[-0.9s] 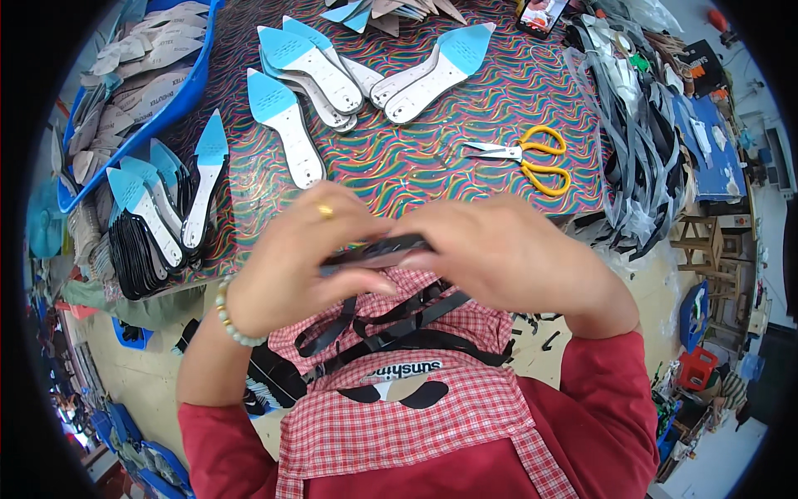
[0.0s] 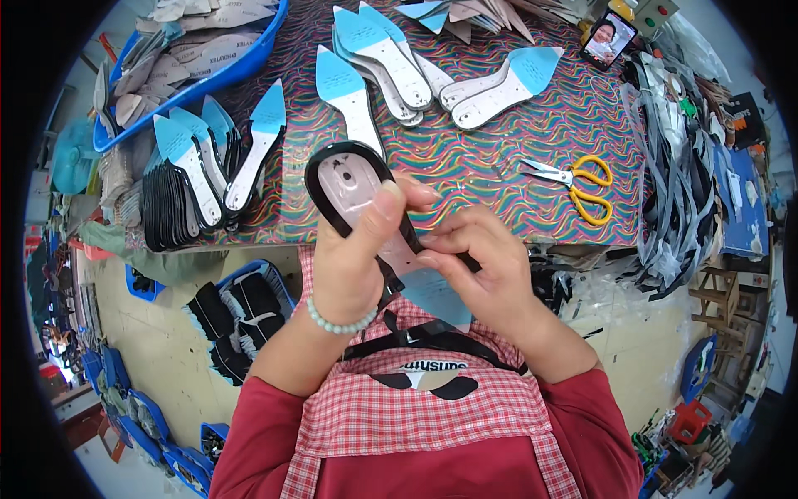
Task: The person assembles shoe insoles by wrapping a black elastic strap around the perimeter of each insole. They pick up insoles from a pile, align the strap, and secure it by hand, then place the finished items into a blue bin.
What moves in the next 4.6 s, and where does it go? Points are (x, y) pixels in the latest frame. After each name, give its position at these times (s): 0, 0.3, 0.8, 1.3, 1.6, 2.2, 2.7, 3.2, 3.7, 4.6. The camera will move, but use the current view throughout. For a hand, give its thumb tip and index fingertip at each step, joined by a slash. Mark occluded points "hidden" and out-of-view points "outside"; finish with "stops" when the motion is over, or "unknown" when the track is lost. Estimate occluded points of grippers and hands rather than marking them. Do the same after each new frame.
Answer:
white insole with blue toe: (389, 235) (407, 221) (383, 186) (302, 194) (334, 193) (372, 130) (395, 160) (412, 147) (391, 245) (247, 136)
yellow-handled scissors: (570, 181) (570, 181) (570, 181) (570, 181) (570, 181) (576, 201) (486, 221) (576, 170) stops
long black strap: (397, 327) (395, 328) (405, 326) (397, 298) (407, 275) (415, 265) (389, 295) (417, 261) (417, 261) (396, 270)
left hand: (386, 193)/(411, 195) (427, 180)/(452, 169) (420, 187)/(430, 189) (428, 233)/(460, 195) (342, 185)/(379, 186) (392, 109)/(412, 111) (400, 134)/(432, 137) (449, 158)/(465, 158) (257, 189)/(381, 92) (301, 224)/(304, 203)
right hand: (427, 259)/(437, 245) (442, 246)/(456, 238) (463, 235)/(460, 241) (433, 244)/(440, 204) (507, 198)/(502, 176) (583, 224)/(589, 192) (467, 252)/(481, 176) (541, 185)/(546, 168) (444, 242)/(436, 254) (417, 275)/(413, 256)

